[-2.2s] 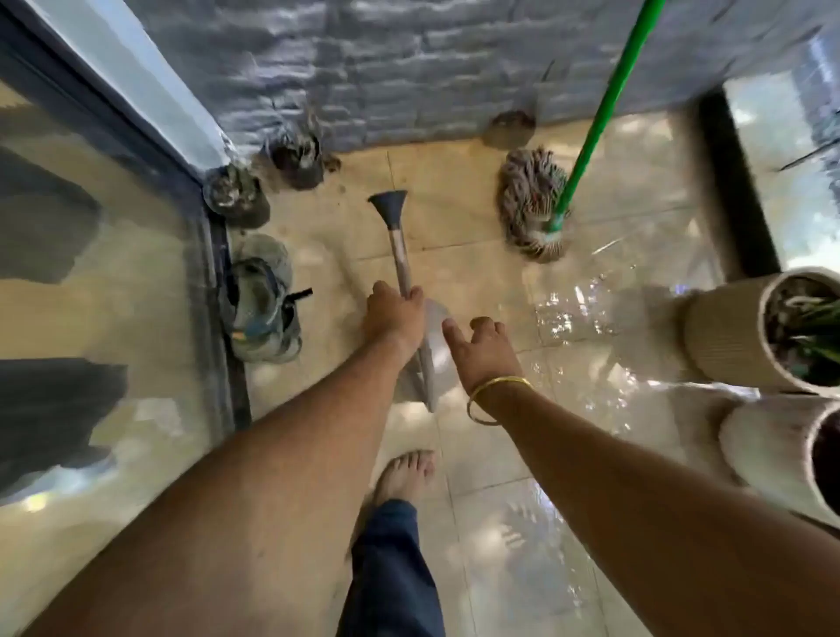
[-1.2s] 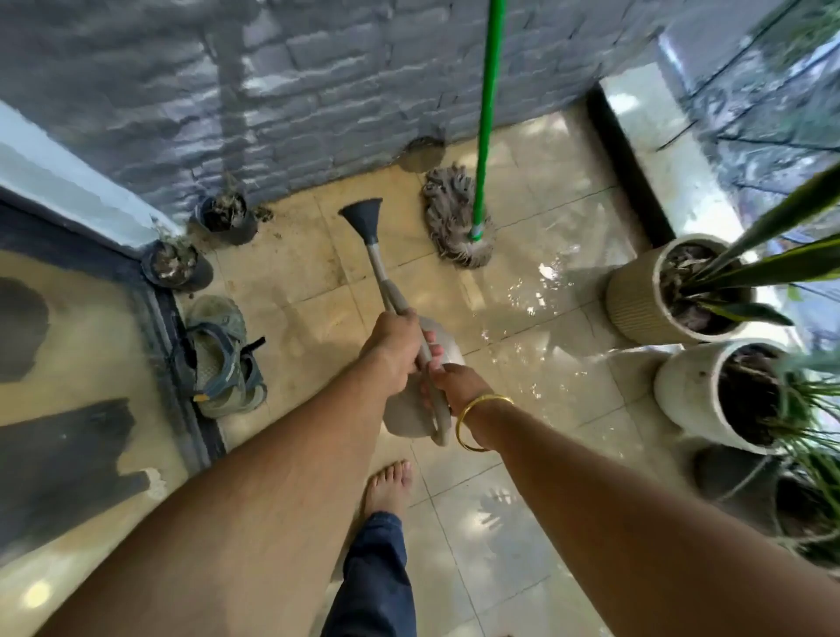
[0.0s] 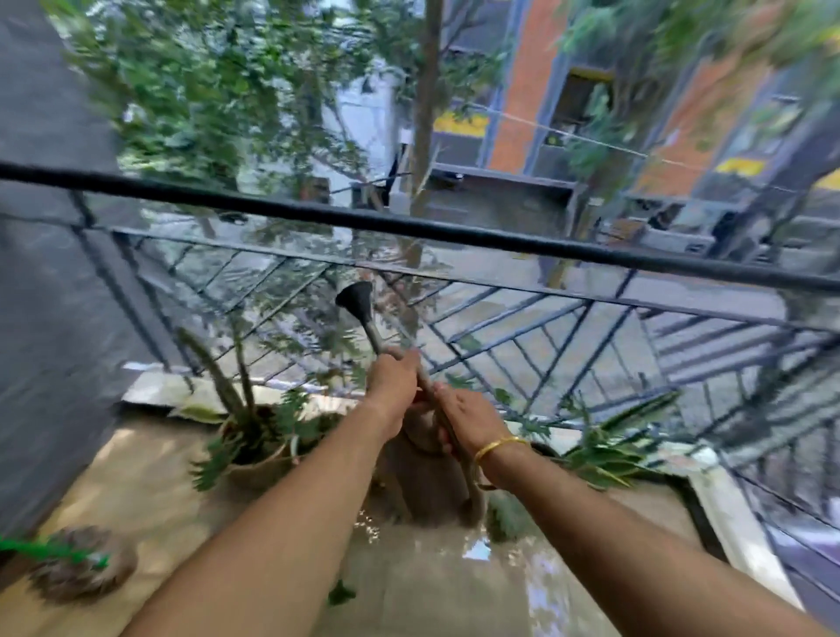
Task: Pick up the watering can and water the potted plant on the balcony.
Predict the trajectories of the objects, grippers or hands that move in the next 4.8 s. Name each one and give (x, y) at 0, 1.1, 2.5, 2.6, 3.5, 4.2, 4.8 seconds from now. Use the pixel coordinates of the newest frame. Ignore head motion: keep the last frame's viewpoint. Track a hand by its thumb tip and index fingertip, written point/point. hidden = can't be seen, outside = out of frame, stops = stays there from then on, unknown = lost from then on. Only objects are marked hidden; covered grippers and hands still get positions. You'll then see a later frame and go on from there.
grey watering can with black nozzle: (423, 453) (784, 521) (793, 518) (793, 520) (744, 508) (733, 508) (680, 485)
left hand: (413, 350)/(421, 376) (811, 445)/(805, 422) (776, 445)/(772, 445) (771, 446)/(773, 447) (715, 432)/(702, 436) (697, 438)/(707, 441) (647, 417)/(645, 415)
right hand: (436, 380)/(429, 421) (827, 453)/(804, 482) (795, 443)/(798, 472) (795, 443)/(799, 472) (737, 428)/(745, 468) (721, 433)/(728, 466) (665, 413)/(680, 450)

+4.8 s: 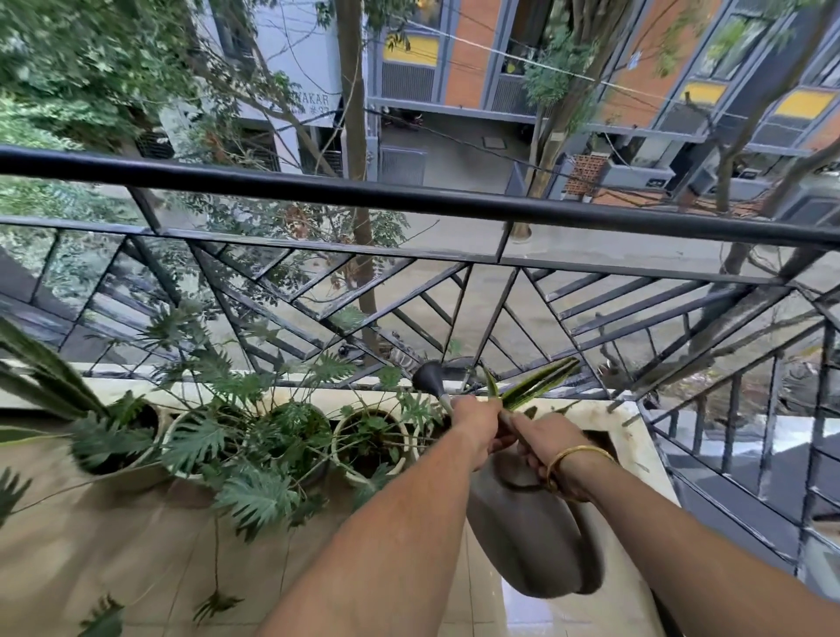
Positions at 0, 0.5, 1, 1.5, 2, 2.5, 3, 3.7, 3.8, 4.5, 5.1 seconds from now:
grey watering can with black nozzle: (521, 499) (464, 501) (431, 503) (384, 503) (329, 476) (318, 481) (279, 472) (143, 477) (132, 484) (87, 479) (17, 442)
left hand: (499, 412)/(499, 408) (443, 409)/(443, 408) (422, 409)/(422, 410) (380, 410)/(373, 399) (319, 383)/(317, 378) (296, 393)/(299, 396) (259, 379)/(252, 379) (132, 366)/(129, 373) (120, 375)/(117, 383) (76, 376)/(79, 382) outside
right hand: (509, 413)/(521, 458) (450, 410)/(459, 455) (424, 411)/(430, 459) (379, 420)/(383, 464) (310, 388)/(321, 433) (296, 394)/(312, 434) (257, 381)/(272, 430) (125, 373)/(138, 421) (113, 380)/(128, 424) (74, 380)/(100, 420) outside/(26, 382)

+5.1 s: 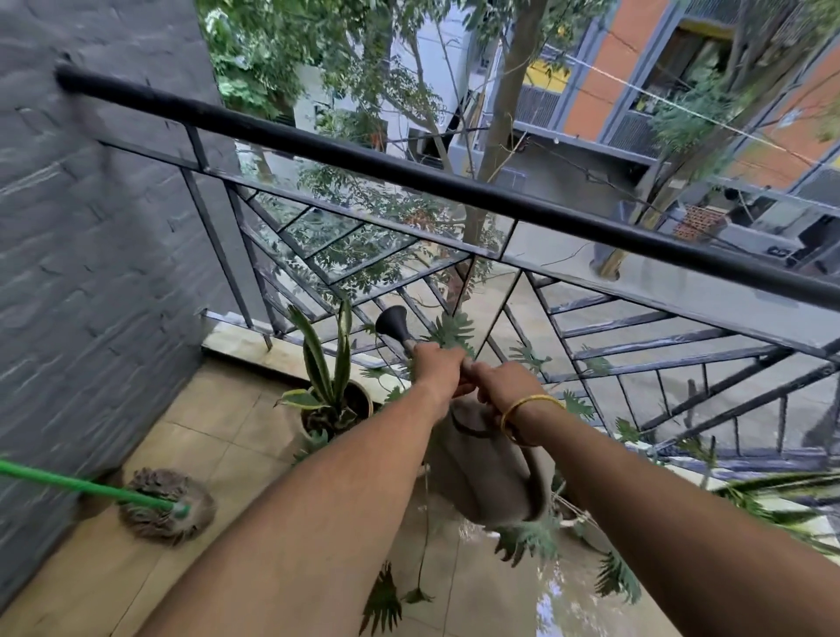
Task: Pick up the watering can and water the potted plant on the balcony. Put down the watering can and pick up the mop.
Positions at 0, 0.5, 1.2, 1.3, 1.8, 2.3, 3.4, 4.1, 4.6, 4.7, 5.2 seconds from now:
grey watering can with black nozzle: (483, 447) (412, 428) (394, 433) (395, 434) (394, 435) (350, 449) outside outside outside outside outside
left hand: (462, 360)/(459, 357) (386, 344)/(391, 347) (372, 352)/(378, 357) (373, 353)/(377, 357) (377, 348)/(377, 351) (352, 325)/(316, 317) outside outside outside outside outside
right hand: (470, 362)/(476, 391) (392, 341)/(408, 369) (372, 352)/(392, 379) (373, 353)/(394, 380) (380, 354)/(393, 382) (367, 363)/(357, 392) outside outside outside outside (11, 557)/(10, 571)

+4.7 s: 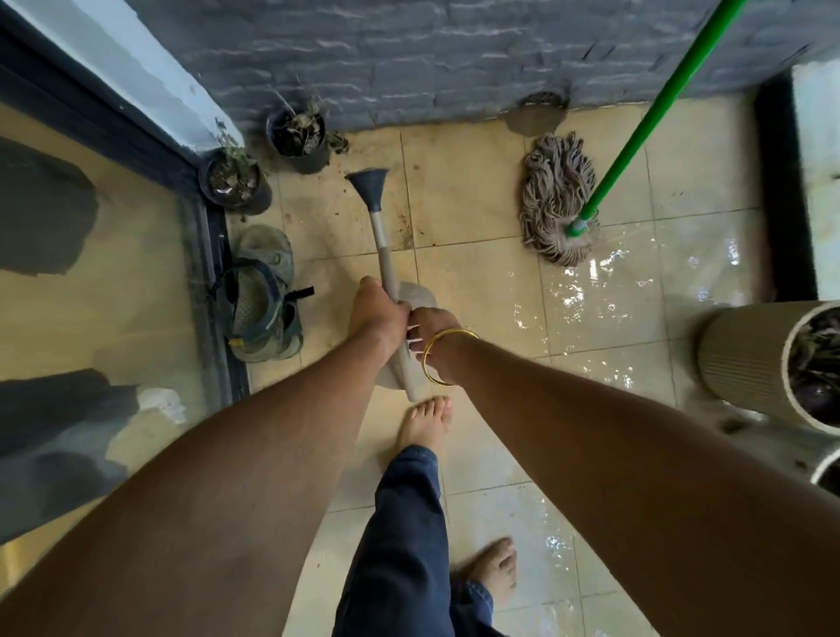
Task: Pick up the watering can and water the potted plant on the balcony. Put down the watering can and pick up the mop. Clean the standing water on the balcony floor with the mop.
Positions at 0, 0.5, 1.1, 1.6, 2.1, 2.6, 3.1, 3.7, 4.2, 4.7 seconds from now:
grey watering can with black nozzle: (408, 335) (460, 258) (460, 258) (460, 258) (460, 258) (460, 258) (460, 258) hidden hidden hidden
string mop with green handle: (630, 150) (630, 150) (630, 150) outside outside outside outside outside outside outside
left hand: (405, 304)/(388, 292) outside/(812, 33) unknown
right hand: (413, 314)/(403, 330) outside unknown

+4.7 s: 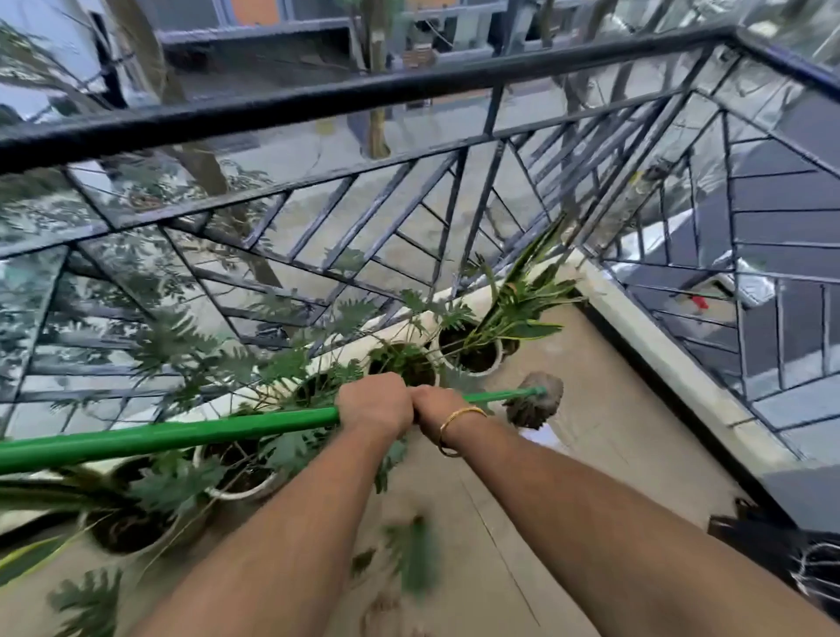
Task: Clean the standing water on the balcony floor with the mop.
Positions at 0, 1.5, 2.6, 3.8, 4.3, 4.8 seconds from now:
string mop with green handle: (381, 410) (546, 356) (463, 408) (584, 404) (519, 411) (410, 483)
left hand: (395, 398)/(386, 407) (517, 395)/(516, 394) (402, 455)/(402, 462) (549, 445)/(542, 442) (456, 450)/(458, 460) (363, 562)/(351, 571)
right hand: (412, 414)/(409, 412) (515, 388)/(514, 393) (398, 443)/(408, 452) (544, 435)/(551, 434) (466, 447)/(473, 446) (362, 523)/(364, 532)

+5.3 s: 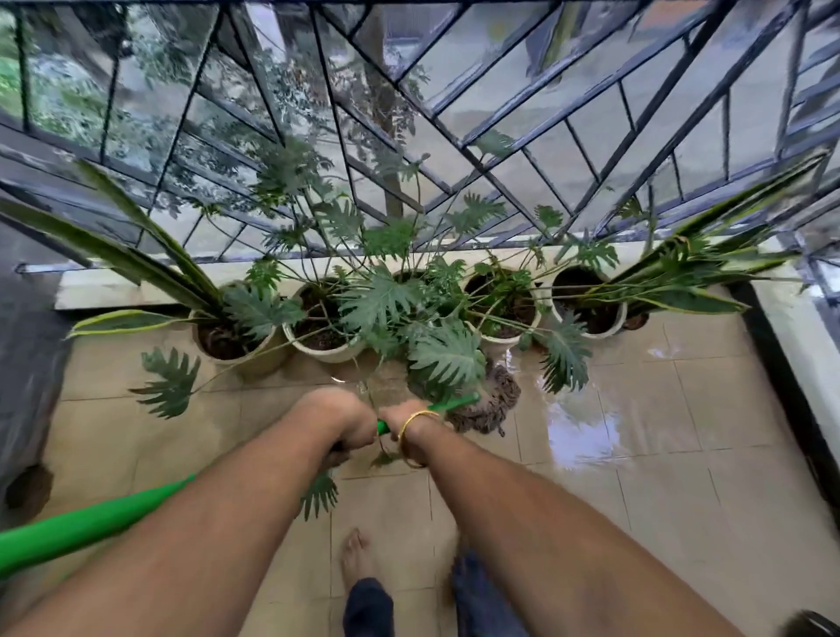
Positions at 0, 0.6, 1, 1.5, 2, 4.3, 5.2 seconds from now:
string mop with green handle: (386, 426) (513, 454) (401, 442) (228, 450) (186, 462) outside (219, 446)
left hand: (357, 435)/(342, 452) (437, 468)/(446, 451) (312, 456)/(310, 461) (123, 510)/(126, 523) (82, 525)/(78, 545) outside (117, 502)/(147, 488)
right hand: (378, 418)/(382, 429) (461, 453)/(469, 461) (353, 440)/(361, 448) (177, 467)/(194, 470) (121, 482)/(129, 487) outside (199, 464)/(214, 475)

